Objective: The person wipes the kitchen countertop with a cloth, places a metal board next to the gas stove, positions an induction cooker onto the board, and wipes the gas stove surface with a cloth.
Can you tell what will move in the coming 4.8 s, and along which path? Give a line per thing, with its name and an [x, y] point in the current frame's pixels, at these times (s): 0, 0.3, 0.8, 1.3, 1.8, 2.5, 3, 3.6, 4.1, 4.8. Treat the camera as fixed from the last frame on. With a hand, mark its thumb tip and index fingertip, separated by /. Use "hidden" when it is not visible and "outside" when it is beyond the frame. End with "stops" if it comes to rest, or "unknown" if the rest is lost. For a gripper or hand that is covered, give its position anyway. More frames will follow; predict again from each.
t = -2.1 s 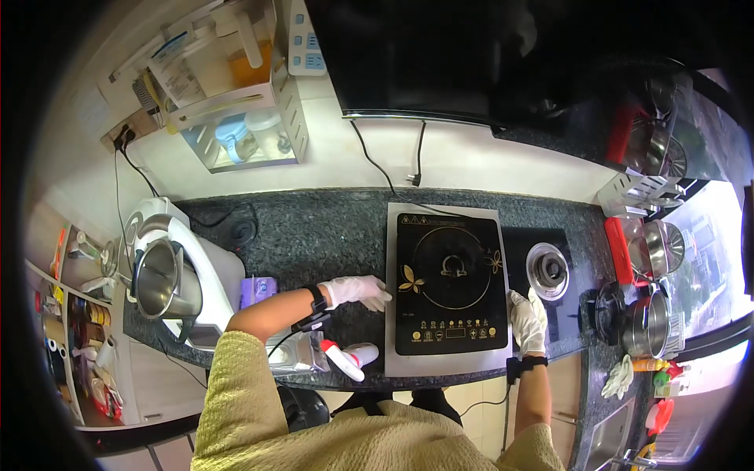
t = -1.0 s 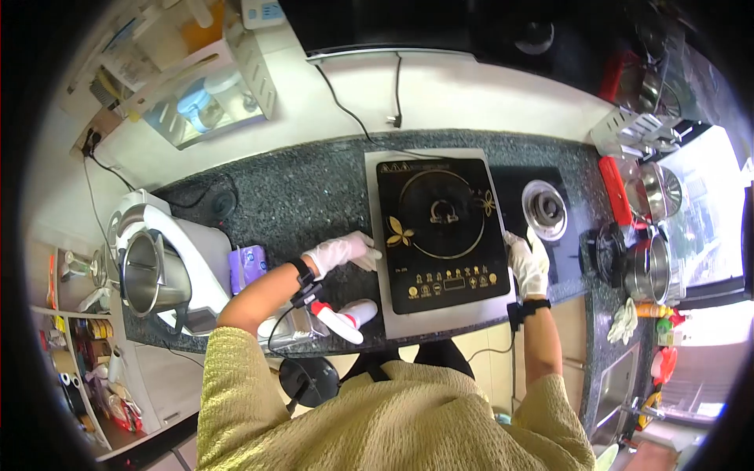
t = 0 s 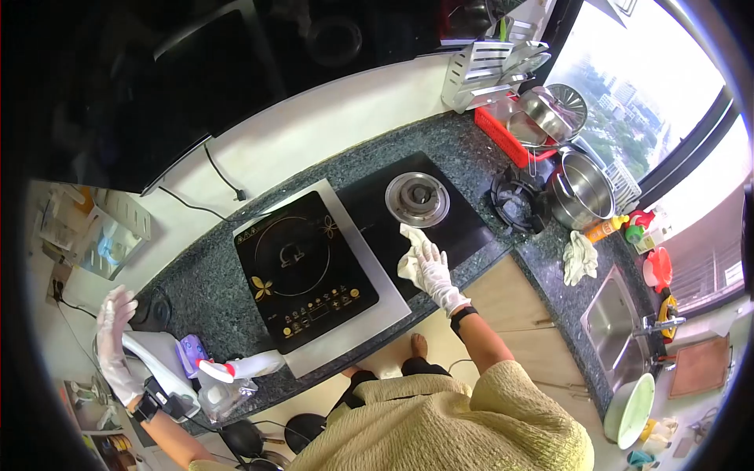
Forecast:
white cleaning cloth: [413, 253] [443, 238] [448, 239] [423, 255] [405, 231] [406, 279] [424, 253] [419, 269] [422, 248] [392, 265]
left hand: [108, 301]/[120, 290] [126, 359]/[130, 319] [389, 404]/[394, 373] [375, 379]/[378, 365] [394, 351]/[397, 345] [399, 346]/[401, 340] [441, 316]/[432, 311] [446, 311]/[421, 290] stops
right hand: [416, 268]/[417, 248] [446, 251]/[451, 231] [447, 249]/[453, 226] [433, 270]/[420, 261] [416, 242]/[410, 238] [423, 296]/[409, 288] [426, 255]/[425, 249] [417, 276]/[413, 261] [429, 259]/[419, 256] [401, 272]/[401, 268]

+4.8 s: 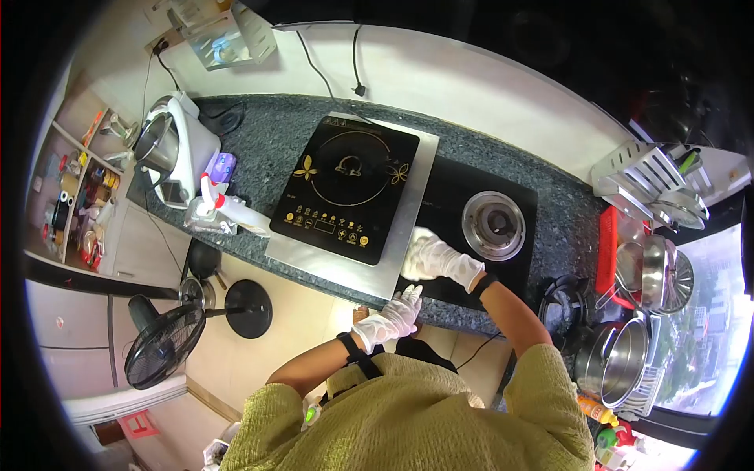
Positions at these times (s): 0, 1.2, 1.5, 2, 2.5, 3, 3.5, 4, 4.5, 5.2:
white cleaning cloth: [419, 253] [447, 281] [443, 284] [424, 288] [424, 288] [423, 292] [418, 285] [443, 295] [456, 293] [453, 286]
left hand: [413, 328]/[416, 297] [416, 338]/[413, 313] [413, 335]/[412, 313] [397, 342]/[398, 319] [400, 340]/[404, 319] [403, 343]/[404, 324] [401, 348]/[395, 332] [401, 345]/[395, 327] stops
right hand: [420, 265]/[423, 263] [423, 296]/[426, 284] [423, 287]/[425, 286] [420, 278]/[422, 285] [409, 294]/[415, 283] [412, 296]/[420, 279] [407, 289]/[412, 277] [439, 300]/[444, 290] [479, 286]/[479, 275] [433, 296]/[435, 288]

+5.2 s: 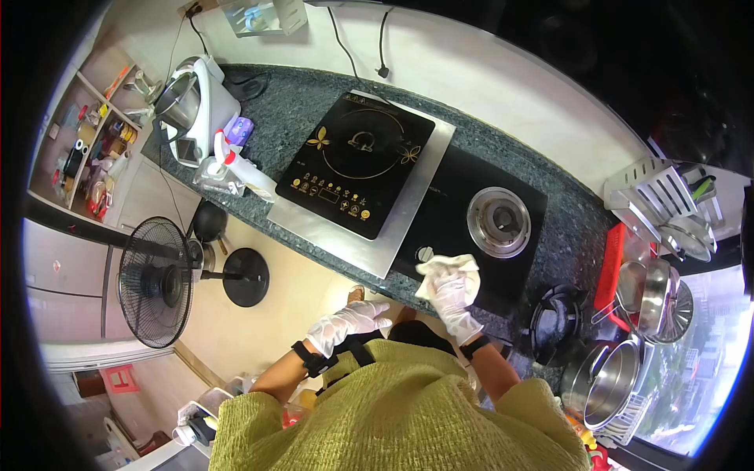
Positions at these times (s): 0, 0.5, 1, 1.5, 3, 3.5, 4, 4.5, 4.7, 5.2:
white cleaning cloth: [449, 276] [437, 278] [445, 278] [447, 270] [433, 257] [429, 255] [434, 255] [438, 257] [439, 280] [424, 276]
left hand: [389, 323]/[385, 306] [389, 320]/[386, 303] [379, 322]/[375, 306] [376, 318]/[371, 304] [375, 323]/[370, 311] [374, 326]/[371, 314] [371, 328]/[366, 315] [374, 321]/[370, 307] [378, 319]/[373, 305] [380, 319]/[380, 306]
right hand: [428, 282]/[431, 274] [408, 279]/[405, 265] [435, 281]/[435, 271] [441, 261]/[437, 250] [423, 256]/[423, 253] [431, 227]/[414, 236] [417, 239]/[416, 238] [434, 245]/[429, 238] [435, 272]/[435, 264] [429, 267]/[416, 252]

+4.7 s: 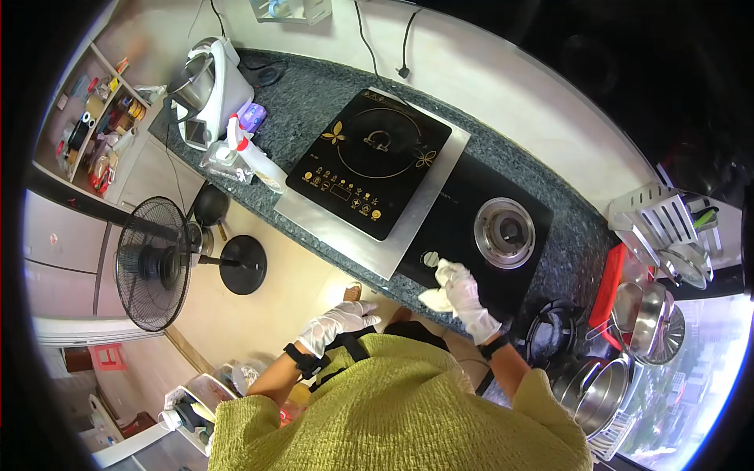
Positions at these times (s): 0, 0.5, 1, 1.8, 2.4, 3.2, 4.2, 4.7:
white cleaning cloth: [443, 286] [428, 281] [440, 292] [462, 275] [456, 263] [475, 258] [458, 251] [430, 244]
left hand: [380, 320]/[375, 305] [382, 320]/[382, 307] [373, 320]/[371, 305] [381, 317]/[376, 304] [371, 322]/[367, 309] [370, 317]/[367, 304] [350, 322]/[346, 311] [357, 314]/[353, 302]
right hand: [440, 278]/[440, 270] [434, 271]/[422, 256] [437, 290]/[444, 273] [452, 277]/[452, 269] [450, 279]/[453, 258] [487, 266]/[492, 265] [445, 254]/[444, 249] [429, 229]/[426, 239]

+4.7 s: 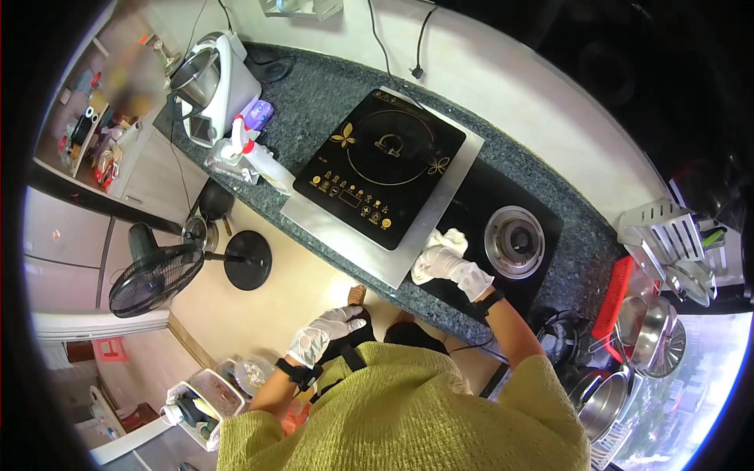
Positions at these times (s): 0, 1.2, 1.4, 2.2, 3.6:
white cleaning cloth: [439, 253] [483, 196] [498, 181] [476, 275] [544, 277]
left hand: [364, 323]/[360, 310] [353, 327]/[348, 317] [346, 310]/[340, 299] [345, 304]/[343, 293] [347, 303]/[343, 294]
right hand: [439, 238]/[436, 248] [477, 179]/[473, 176] [495, 167]/[499, 166] [472, 269]/[484, 257] [543, 262]/[542, 258]

